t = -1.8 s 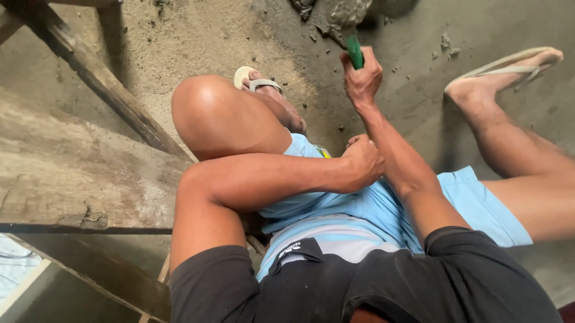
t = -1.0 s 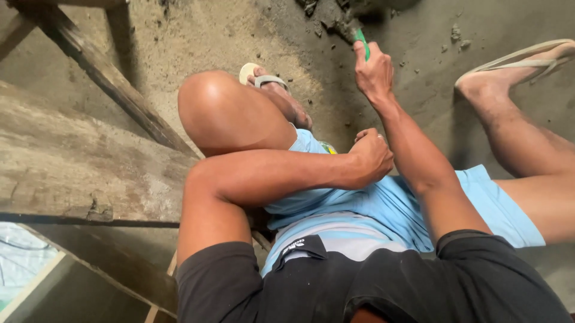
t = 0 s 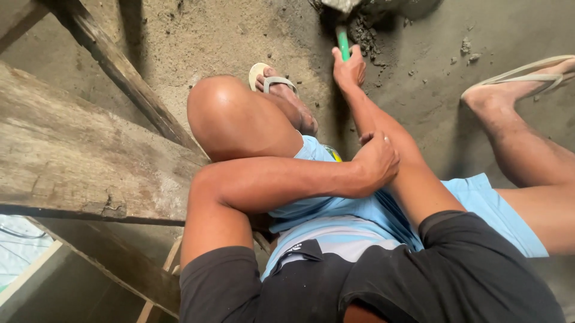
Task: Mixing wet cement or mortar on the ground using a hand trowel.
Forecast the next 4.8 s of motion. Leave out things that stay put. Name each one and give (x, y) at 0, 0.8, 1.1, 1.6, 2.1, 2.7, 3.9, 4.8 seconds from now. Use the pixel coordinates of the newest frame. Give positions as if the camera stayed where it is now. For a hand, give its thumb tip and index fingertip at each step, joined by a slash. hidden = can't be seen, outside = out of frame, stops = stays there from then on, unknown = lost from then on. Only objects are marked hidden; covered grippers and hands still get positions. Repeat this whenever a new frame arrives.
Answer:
green-handled hand trowel: (341, 29) (390, 20) (411, 34) (397, 53) (393, 91) (408, 34) (401, 97) (406, 16)
left hand: (384, 157)/(382, 157) (380, 169)/(377, 175) (381, 169)/(376, 174) (378, 167)/(378, 167) (383, 168)/(385, 158) (378, 165)/(380, 164) (386, 170)/(383, 163) (386, 172)/(384, 170)
right hand: (335, 47)/(347, 55) (395, 32)/(378, 57) (405, 47)/(408, 64) (396, 68)/(407, 79) (397, 100)/(405, 113) (411, 34)/(399, 66) (407, 106)/(419, 119) (411, 19)/(403, 53)

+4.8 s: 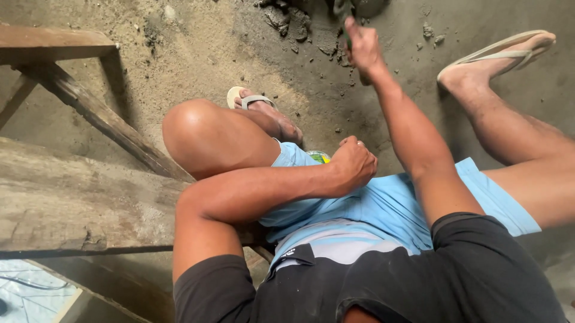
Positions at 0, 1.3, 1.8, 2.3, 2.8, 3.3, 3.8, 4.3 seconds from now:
green-handled hand trowel: (344, 16) (318, 55) (313, 47) (320, 55) (324, 47) (306, 42) (289, 54) (336, 10)
left hand: (365, 164)/(365, 163) (369, 166)/(364, 164) (476, 320)/(482, 297) (447, 263)/(435, 233) (426, 229)/(401, 212) (429, 221)/(401, 201) (413, 221)/(389, 214) (422, 218)/(398, 202)
right hand: (349, 18)/(352, 49) (322, 69)/(337, 80) (320, 70)/(336, 67) (330, 76)/(339, 83) (327, 64)/(338, 74) (314, 53)/(327, 74) (292, 73)/(303, 84) (344, 24)/(330, 51)

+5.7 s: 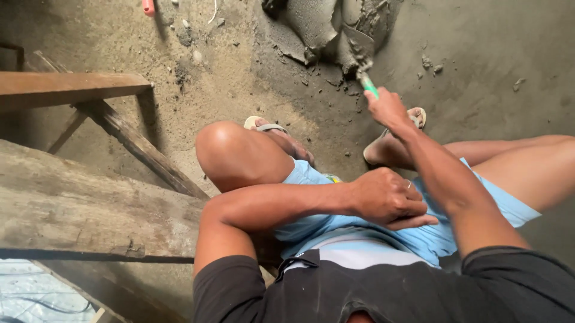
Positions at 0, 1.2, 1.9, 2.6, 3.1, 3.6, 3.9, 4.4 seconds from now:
green-handled hand trowel: (363, 75) (394, 23) (426, 50) (362, 73) (407, 26) (405, 82) (331, 57) (373, 6)
left hand: (431, 218)/(402, 212) (429, 232)/(401, 223) (423, 214)/(404, 207) (417, 203)/(404, 194) (405, 225)/(393, 217) (411, 229)/(397, 220) (405, 219)/(391, 210) (399, 197)/(384, 192)
right hand: (366, 92)/(376, 98) (405, 31)/(387, 52) (435, 61)/(425, 87) (372, 76)/(384, 102) (417, 30)/(402, 56) (415, 91)/(426, 117) (333, 73)/(347, 79) (372, 17)/(375, 33)

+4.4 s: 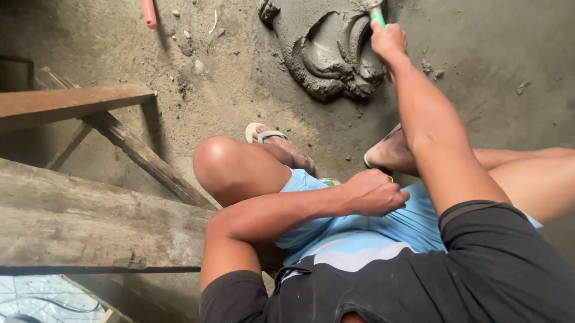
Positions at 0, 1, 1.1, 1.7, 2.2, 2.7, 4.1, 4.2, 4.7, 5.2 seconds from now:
green-handled hand trowel: (375, 11) (447, 18) (454, 24) outside (379, 55) (371, 87) (427, 106) (420, 102) (368, 44) (438, 58)
left hand: (401, 203)/(386, 198) (390, 205)/(385, 205) (402, 209)/(387, 202) (409, 196)/(392, 193) (400, 192)/(394, 182) (458, 273)/(442, 268) (384, 194)/(378, 192) (385, 188)/(381, 185) (364, 171)/(360, 181) (376, 178)/(367, 192)
right hand: (374, 22)/(378, 37) (440, 36)/(454, 40) (447, 37)/(461, 48) outside (395, 90)/(395, 75) (372, 117)/(382, 117) (409, 116)/(410, 127) (399, 115)/(404, 125) (375, 75)/(374, 76) (420, 79)/(430, 83)

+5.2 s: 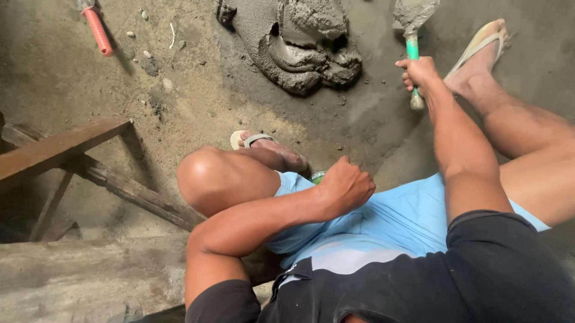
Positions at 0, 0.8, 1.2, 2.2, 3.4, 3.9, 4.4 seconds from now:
green-handled hand trowel: (411, 38) (342, 28) (360, 58) (340, 82) (355, 91) (332, 70) (338, 104)
left hand: (362, 182)/(356, 197) (357, 170)/(359, 172) (364, 184)/(364, 175) (359, 184)/(356, 177) (356, 184)/(357, 188) (360, 176)/(357, 184) (362, 187)/(356, 188)
right hand: (396, 63)/(407, 65) (371, 51)/(367, 52) (357, 78)/(366, 81) (347, 111)/(352, 111) (375, 102)/(379, 99) (323, 82)/(335, 94) (357, 117)/(362, 114)

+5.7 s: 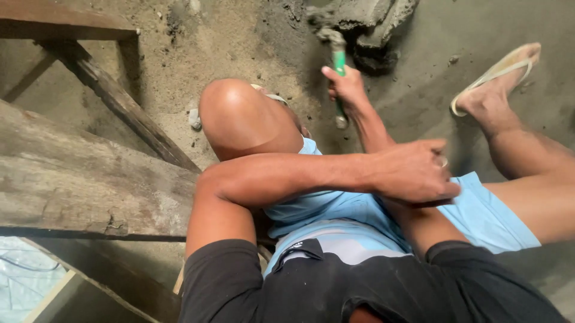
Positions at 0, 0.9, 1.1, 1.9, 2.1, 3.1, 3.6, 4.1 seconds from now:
green-handled hand trowel: (337, 43) outside (353, 19) (351, 29) (329, 15) (342, 15) outside outside
left hand: (456, 197)/(440, 188) (467, 146)/(417, 144) (460, 179)/(418, 166) (398, 226)/(378, 217) (392, 207)/(377, 201) (421, 158)/(411, 149) (458, 145)/(426, 137) (464, 94)/(421, 106)
right hand: (323, 68)/(339, 75) (307, 8)/(307, 24) (346, 33)/(344, 48) (332, 41)/(333, 62) (313, 29)/(318, 51) (348, 21)/(334, 45) (288, 0)/(297, 21) outside

